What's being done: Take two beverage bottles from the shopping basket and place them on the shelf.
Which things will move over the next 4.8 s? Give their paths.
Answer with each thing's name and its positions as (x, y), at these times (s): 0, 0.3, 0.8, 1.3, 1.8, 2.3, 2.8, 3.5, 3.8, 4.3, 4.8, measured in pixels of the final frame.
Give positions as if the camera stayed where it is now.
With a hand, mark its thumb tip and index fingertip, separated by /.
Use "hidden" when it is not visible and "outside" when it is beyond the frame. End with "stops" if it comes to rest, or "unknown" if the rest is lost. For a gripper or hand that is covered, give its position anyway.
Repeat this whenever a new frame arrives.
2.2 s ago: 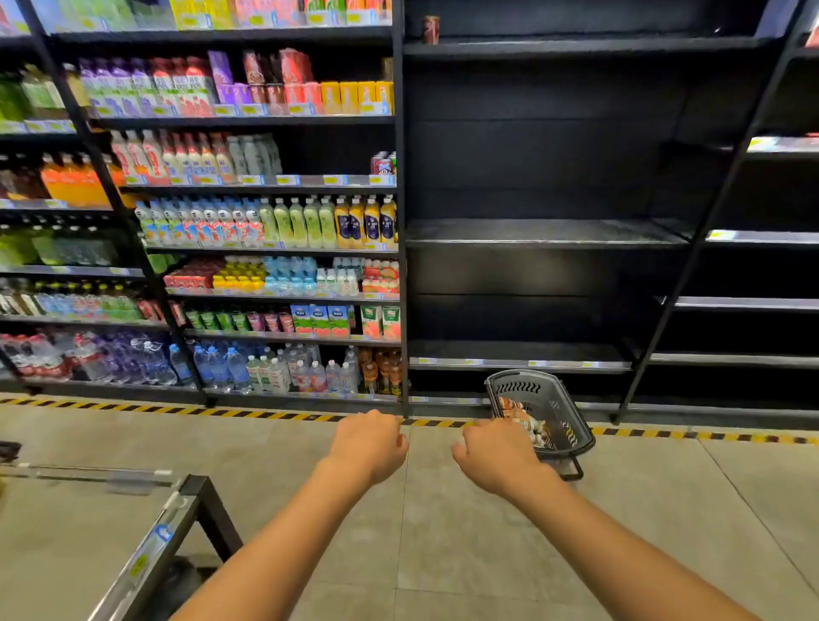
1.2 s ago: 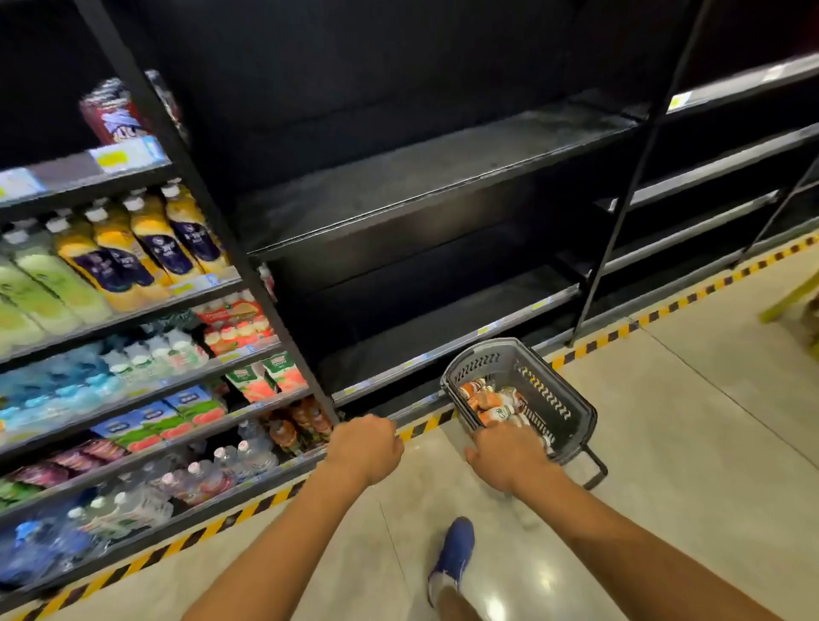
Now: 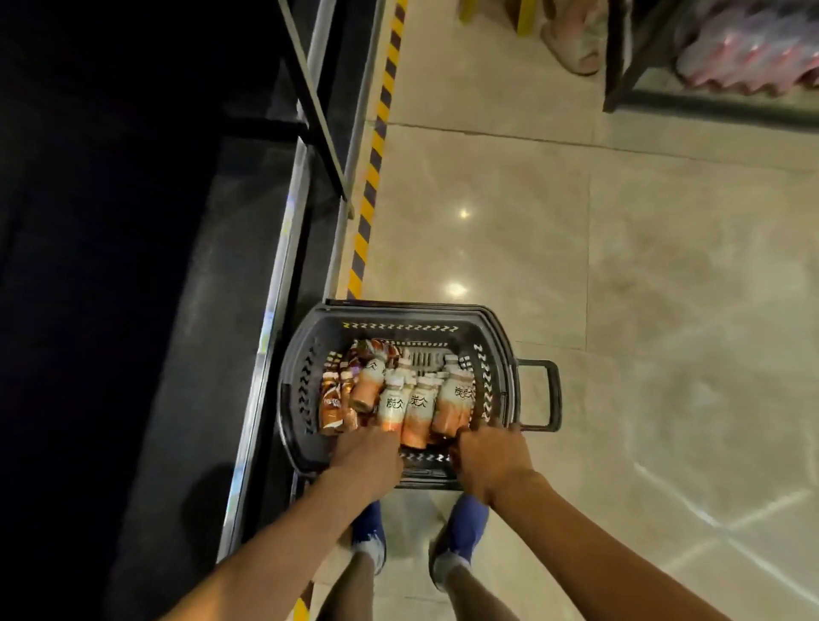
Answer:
white and orange Tanbing coffee bottle: (393, 405) (393, 405) (392, 407) (399, 406) (400, 355) (261, 409) hidden hidden hidden hidden hidden
white and orange Tanbing coffee bottle: (453, 402) (453, 402) (452, 393) (447, 403) (503, 355) hidden hidden hidden hidden hidden hidden
left hand: (399, 448)/(389, 448) (399, 424)/(392, 427) (415, 387)/(388, 406) (416, 391)/(403, 399) (434, 326)/(414, 335) unknown
right hand: (460, 453)/(466, 435) (448, 427)/(455, 419) (438, 390)/(463, 396) (433, 390)/(465, 397) (477, 335)/(502, 340) unknown

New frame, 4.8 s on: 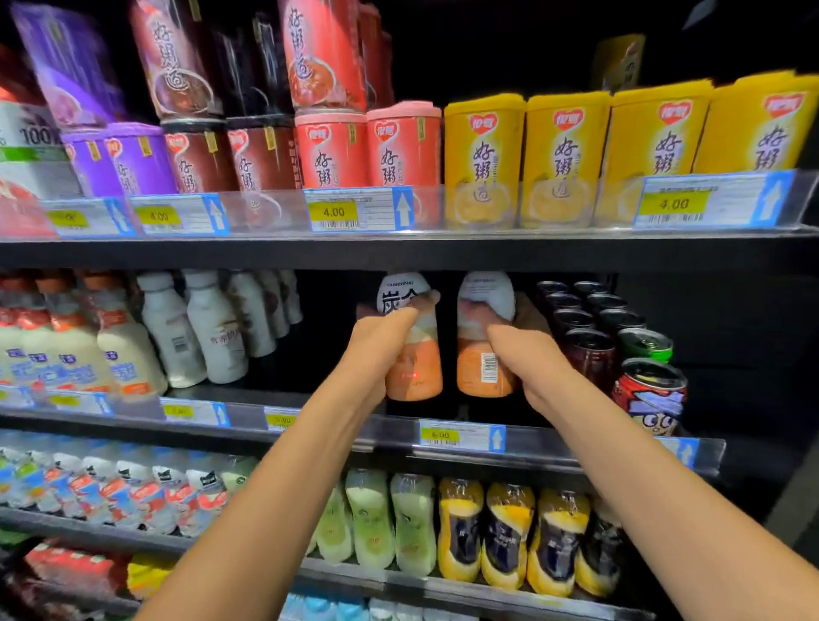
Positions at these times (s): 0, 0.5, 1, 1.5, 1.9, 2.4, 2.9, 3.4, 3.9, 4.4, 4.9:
white and orange Tanbing coffee bottle: (409, 333) (405, 317) (410, 305) (413, 301) (416, 298) stops
white and orange Tanbing coffee bottle: (485, 330) (463, 311) (465, 308) (453, 303) (451, 298) stops
left hand: (440, 296)/(422, 317) (427, 294)/(396, 296) (430, 295)/(415, 292) (424, 290)/(405, 294) (423, 292)/(406, 289) (423, 289)/(412, 286) (424, 291)/(413, 286) (428, 291)/(407, 290) (468, 337)/(456, 343) outside outside
right hand: (458, 303)/(471, 304) (440, 302)/(457, 290) (444, 310)/(484, 293) (443, 318)/(471, 301) (442, 315)/(466, 300) (441, 312)/(467, 297) (442, 310)/(466, 295) (437, 303)/(469, 296) (485, 333)/(504, 346) outside unknown

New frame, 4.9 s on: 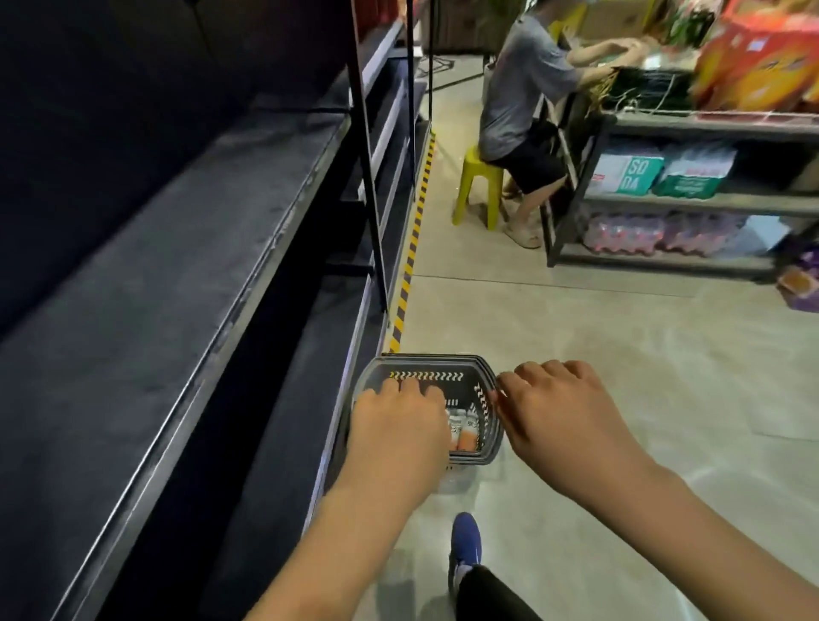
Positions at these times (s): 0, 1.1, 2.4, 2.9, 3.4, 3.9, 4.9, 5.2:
white and orange Tanbing coffee bottle: hidden (438, 408) (427, 363) (409, 257) (355, 267) (118, 517) hidden hidden
white and orange Tanbing coffee bottle: hidden (460, 401) (459, 359) (459, 249) (407, 217) (214, 346) hidden hidden
left hand: (442, 408)/(429, 401) (409, 408)/(406, 410) (438, 346)/(426, 354) (419, 233)/(414, 247) (363, 237)/(350, 267) (109, 427)/(80, 487) unknown
right hand: (508, 408)/(526, 414) (445, 422)/(451, 421) (450, 361)/(462, 356) (443, 252)/(457, 241) (380, 230)/(387, 207) (158, 391)/(127, 325) unknown

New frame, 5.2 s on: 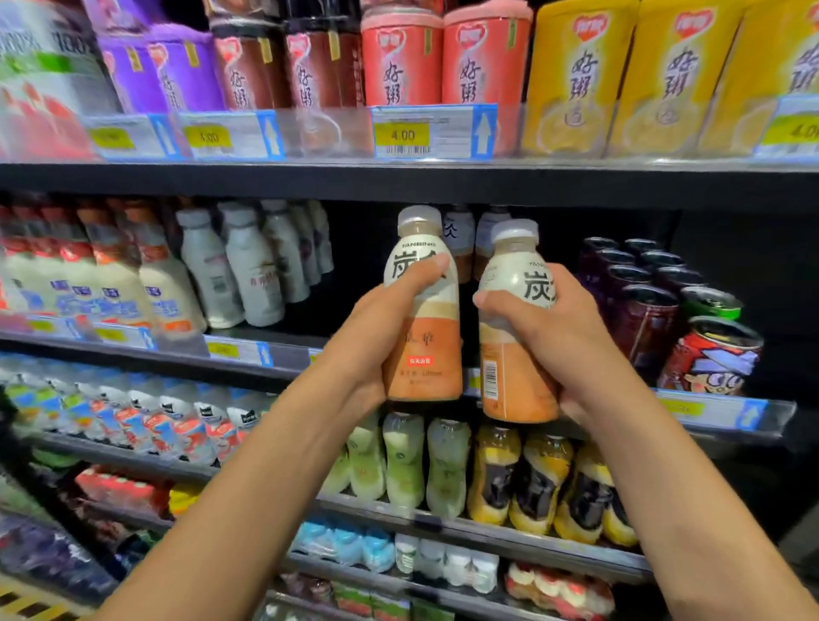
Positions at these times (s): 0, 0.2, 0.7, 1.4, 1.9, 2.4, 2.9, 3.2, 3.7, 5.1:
white and orange Tanbing coffee bottle: (422, 305) (420, 286) (433, 271) (445, 253) (449, 250) (449, 251) (448, 249) (449, 249) (449, 249) hidden
white and orange Tanbing coffee bottle: (517, 323) (502, 298) (511, 263) (526, 251) (529, 245) (530, 244) (529, 243) (525, 246) (525, 246) hidden
left hand: (453, 268)/(456, 297) (449, 255)/(450, 283) (465, 262)/(442, 258) (465, 253)/(450, 245) (467, 250)/(453, 247) (469, 250)/(452, 246) (465, 249)/(453, 249) (453, 288)/(444, 287) (596, 338)/(569, 348) outside
right hand: (478, 296)/(504, 278) (467, 278)/(479, 285) (482, 234)/(516, 223) (505, 245)/(550, 239) (512, 241)/(544, 234) (515, 243)/(550, 235) (509, 254)/(537, 259) (516, 278)/(530, 277) (611, 357)/(629, 372) outside

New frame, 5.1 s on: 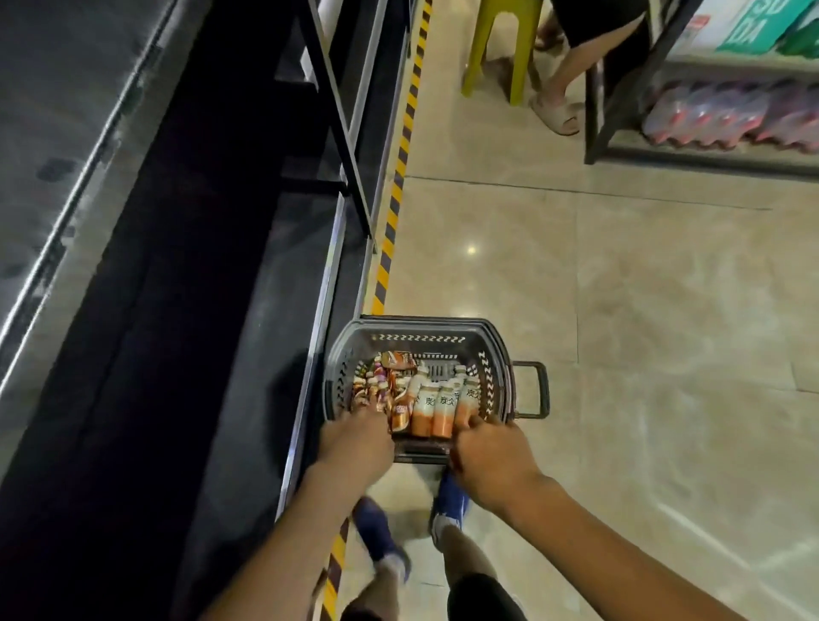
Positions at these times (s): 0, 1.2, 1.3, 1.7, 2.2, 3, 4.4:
slim brown Nescafe bottle: hidden (370, 387) (371, 392) (371, 394) (393, 337) (185, 380) hidden
white and orange Tanbing coffee bottle: (424, 410) (419, 396) (419, 396) (413, 392) (445, 332) (387, 301) hidden
left hand: (391, 431)/(384, 426) (390, 391)/(359, 392) (393, 391)/(365, 394) (385, 391)/(374, 392) (408, 327)/(407, 328) (228, 304)/(218, 313) unknown
right hand: (455, 460)/(458, 441) (408, 398)/(433, 404) (409, 394)/(428, 401) (402, 379)/(418, 392) (425, 323)/(443, 328) (332, 279)/(365, 256) unknown

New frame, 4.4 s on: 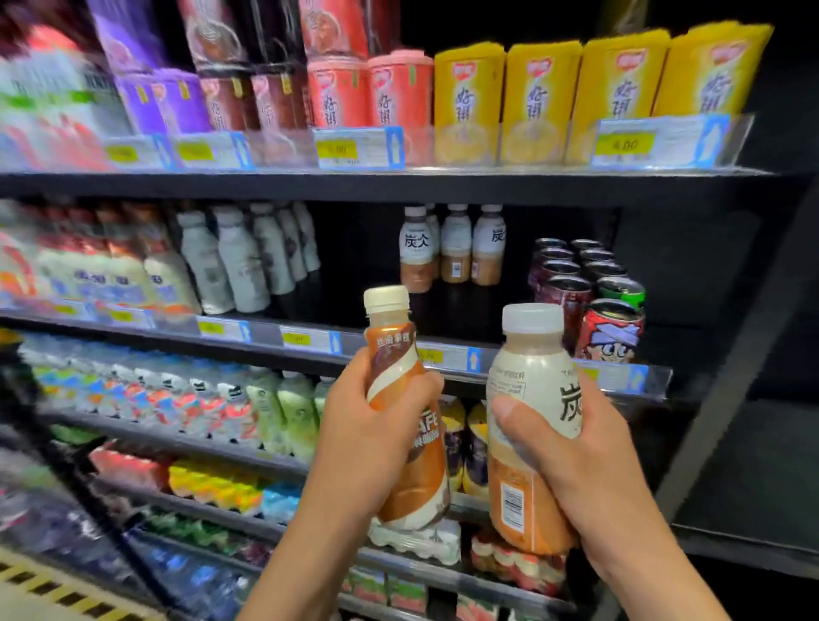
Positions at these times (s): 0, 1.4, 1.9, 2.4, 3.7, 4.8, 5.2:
slim brown Nescafe bottle: (403, 410) (373, 253) (386, 246) (396, 240) (354, 232) hidden hidden
white and orange Tanbing coffee bottle: (534, 429) (441, 255) (450, 256) (452, 251) (405, 241) hidden hidden
left hand: (443, 375)/(428, 371) (388, 244)/(375, 240) (394, 251)/(387, 237) (403, 246)/(387, 239) (417, 295)/(410, 293) outside outside
right hand: (507, 416)/(508, 380) (413, 237)/(439, 233) (420, 251)/(455, 241) (432, 249)/(462, 240) (442, 286)/(455, 292) outside outside

